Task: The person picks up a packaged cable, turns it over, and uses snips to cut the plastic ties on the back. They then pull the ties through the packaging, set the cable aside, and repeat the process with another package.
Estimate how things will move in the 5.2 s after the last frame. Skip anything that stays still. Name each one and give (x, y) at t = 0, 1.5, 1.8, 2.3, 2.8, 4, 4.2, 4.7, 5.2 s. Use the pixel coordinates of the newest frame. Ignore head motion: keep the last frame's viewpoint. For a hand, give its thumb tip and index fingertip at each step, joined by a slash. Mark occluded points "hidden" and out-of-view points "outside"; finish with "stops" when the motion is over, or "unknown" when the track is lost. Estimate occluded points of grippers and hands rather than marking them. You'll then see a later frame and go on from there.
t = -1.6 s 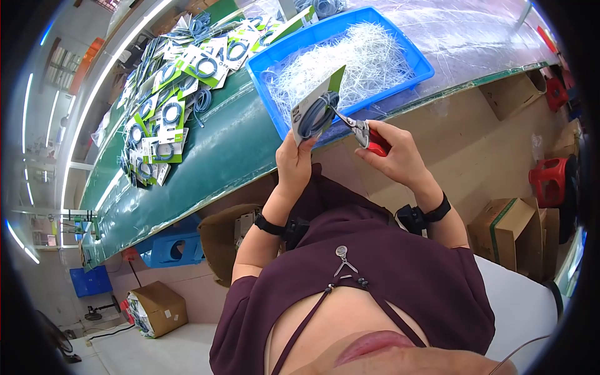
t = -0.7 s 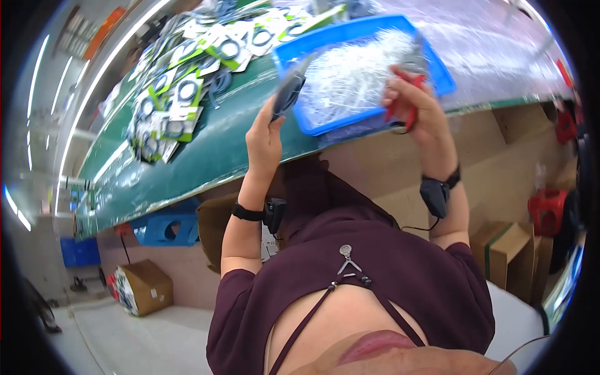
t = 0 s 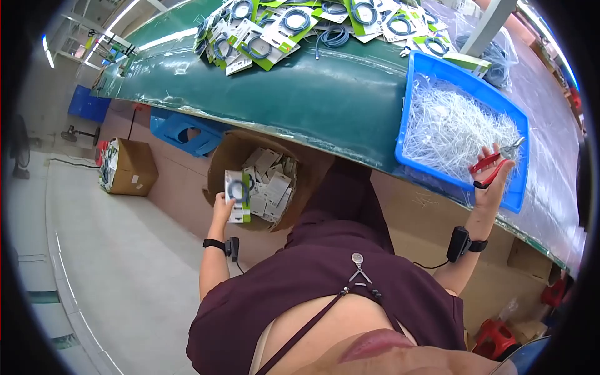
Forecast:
red-handled snips: (497, 159) (445, 177) (450, 188) (457, 192) (467, 184) (453, 205) (468, 210) (468, 199) (467, 194)
cable on green-white card: hidden (410, 91) (431, 114) (447, 130) (451, 147) (452, 154) (474, 141) (469, 132) (469, 130)
left hand: (230, 194)/(226, 187) (429, 100)/(448, 96) (453, 123)/(466, 117) (464, 137)/(470, 120) (467, 143)/(475, 135) (465, 140)/(474, 130) (455, 133)/(456, 122) (458, 134)/(457, 125) (457, 146)/(457, 130)
right hand: (508, 160)/(495, 145) (437, 192)/(460, 171) (440, 202)/(461, 183) (448, 202)/(462, 187) (457, 197)/(472, 181) (443, 218)/(456, 199) (456, 217)/(466, 202) (460, 212)/(483, 202) (460, 208)/(482, 198)

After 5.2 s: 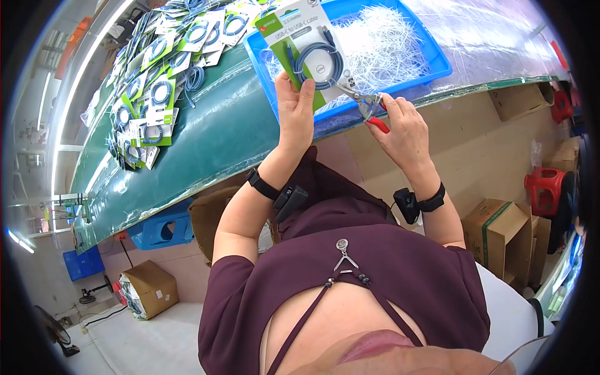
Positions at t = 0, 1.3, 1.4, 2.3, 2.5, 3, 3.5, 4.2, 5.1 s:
red-handled snips: (367, 104) (367, 41) (375, 42) (372, 59) (379, 61) (373, 62) (376, 69) (370, 65) (368, 69)
cable on green-white card: (308, 56) (243, 81) (201, 120) hidden hidden hidden hidden hidden hidden
coiled blue cable: (193, 79) hidden hidden (185, 81) (202, 85) (227, 13) outside outside outside
left hand: (308, 79)/(300, 67) (256, 109)/(244, 98) (212, 149)/(199, 136) (195, 92)/(191, 84) (212, 93)/(208, 90) (228, 23)/(224, 19) outside outside outside
right hand: (372, 121)/(384, 94) (359, 56)/(373, 43) (368, 54)/(381, 45) (362, 67)/(368, 46) (362, 68)/(368, 46) (357, 76)/(365, 51) (357, 82)/(364, 55) (351, 80)/(361, 55) (350, 84)/(360, 57)

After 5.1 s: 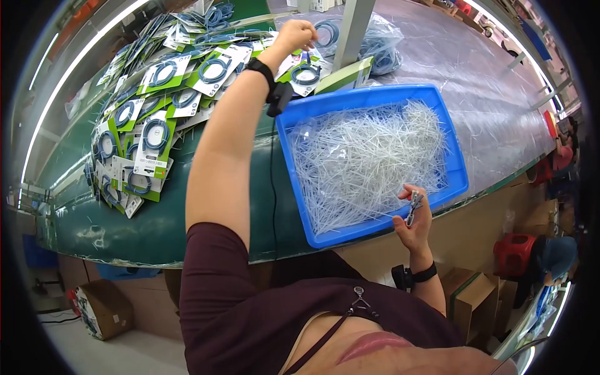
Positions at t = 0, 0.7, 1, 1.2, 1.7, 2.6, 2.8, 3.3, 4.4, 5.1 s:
red-handled snips: (412, 205) (406, 207) (403, 207) (402, 207) (404, 206) (404, 208) (403, 208) (401, 210) (394, 208) (387, 208)
coiled blue cable: (324, 35) (324, 35) (324, 35) (324, 35) (324, 35) (324, 35) (324, 35) hidden (297, 77) (300, 59)
cable on green-white card: (305, 75) (274, 87) (243, 120) (237, 137) (246, 136) stops
cable on green-white card: (264, 66) (264, 66) (264, 66) (264, 66) (264, 68) hidden hidden hidden hidden (245, 150)
cable on green-white card: (288, 42) (288, 42) (288, 42) (288, 42) (288, 42) (280, 32) (276, 39) (294, 86) hidden (261, 117)
left hand: (317, 42)/(321, 35) (269, 110)/(272, 90) (228, 148)/(235, 128) (219, 156)/(223, 140) (291, 70)/(290, 60) (281, 52)/(281, 45) (265, 61)/(275, 49) (273, 110)/(290, 90) (292, 75)/(291, 65) (261, 127)/(259, 111)

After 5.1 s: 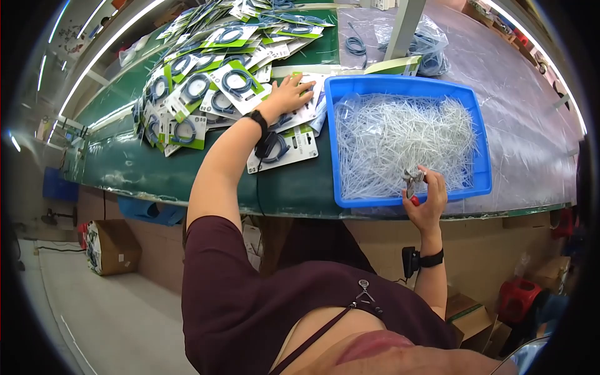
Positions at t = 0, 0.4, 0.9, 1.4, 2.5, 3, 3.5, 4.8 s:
red-handled snips: (412, 183) (412, 181) (413, 180) (412, 177) (401, 179) (416, 181) (413, 181) (408, 204)
cable on green-white card: (238, 84) (238, 84) (246, 92) (262, 85) (359, 124) (365, 130) (371, 142) (371, 137)
cable on green-white card: (292, 112) (265, 149) stops
cable on green-white card: (312, 87) (305, 117) (297, 118) stops
left hand: (311, 95)/(311, 82) (296, 119)/(303, 106) (217, 122)/(213, 116) (240, 113)/(242, 105) (383, 173)/(398, 159) (387, 179)/(401, 163) (390, 193)/(405, 181) (396, 191)/(399, 165)
right hand: (408, 189)/(422, 167) (406, 189)/(419, 169) (404, 186)/(421, 168) (404, 186)/(421, 168) (395, 193)/(410, 176) (406, 193)/(419, 180) (403, 192)/(412, 177) (394, 218)/(413, 195)

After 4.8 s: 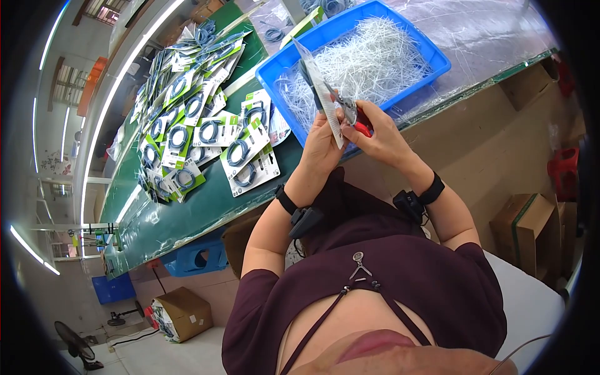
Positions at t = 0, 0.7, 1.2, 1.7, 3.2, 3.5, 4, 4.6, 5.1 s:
red-handled snips: (351, 113) (379, 126) (378, 96) (378, 93) (407, 73) (372, 76) (352, 50) (372, 79) (384, 107)
cable on green-white card: (320, 92) (339, 88) (329, 84) (325, 85) (327, 72) (338, 90) (276, 132) hidden hidden
cable on green-white card: (243, 149) (243, 149) (243, 149) (243, 149) (243, 149) (243, 149) (243, 149) (243, 149) (226, 128)
left hand: (339, 112)/(334, 92) (325, 114)/(326, 101) (318, 114)/(311, 100) (309, 117)/(306, 99) (296, 108)/(301, 90) (305, 118)/(311, 99) (251, 166)/(249, 147) (228, 244)/(217, 235) (226, 159)/(224, 147)
right hand: (345, 131)/(352, 104) (362, 130)/(362, 119) (377, 113)/(390, 84) (378, 111)/(388, 75) (382, 96)/(382, 78) (373, 76)/(369, 57) (343, 62)/(348, 44) (380, 80)/(357, 74) (387, 115)/(370, 104)

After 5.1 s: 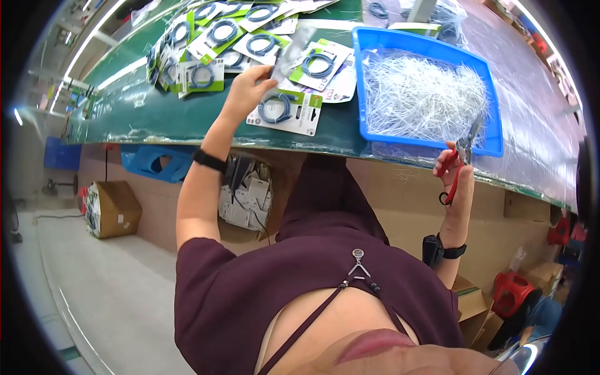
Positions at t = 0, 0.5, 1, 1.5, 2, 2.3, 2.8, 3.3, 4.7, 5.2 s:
red-handled snips: (462, 156) (449, 130) (450, 128) (447, 130) (443, 137) (451, 157) (447, 150) (456, 152) (443, 144) (456, 145)
cable on green-white card: (292, 54) (413, 81) (425, 91) (431, 99) (427, 107) (419, 87) (426, 87) (433, 87) (429, 83) (413, 73)
left hand: (274, 84)/(279, 70) (406, 105)/(411, 91) (423, 115)/(425, 97) (426, 112)/(430, 102) (423, 115)/(426, 110) (417, 101)/(422, 96) unknown
right hand: (464, 165)/(448, 141) (437, 142)/(461, 129) (442, 140)/(460, 131) (438, 144)/(459, 128) (435, 150)/(454, 136) (440, 168)/(460, 152) (437, 162)/(458, 146) (445, 159)/(452, 146) (434, 159)/(460, 144) (434, 148)/(452, 135)

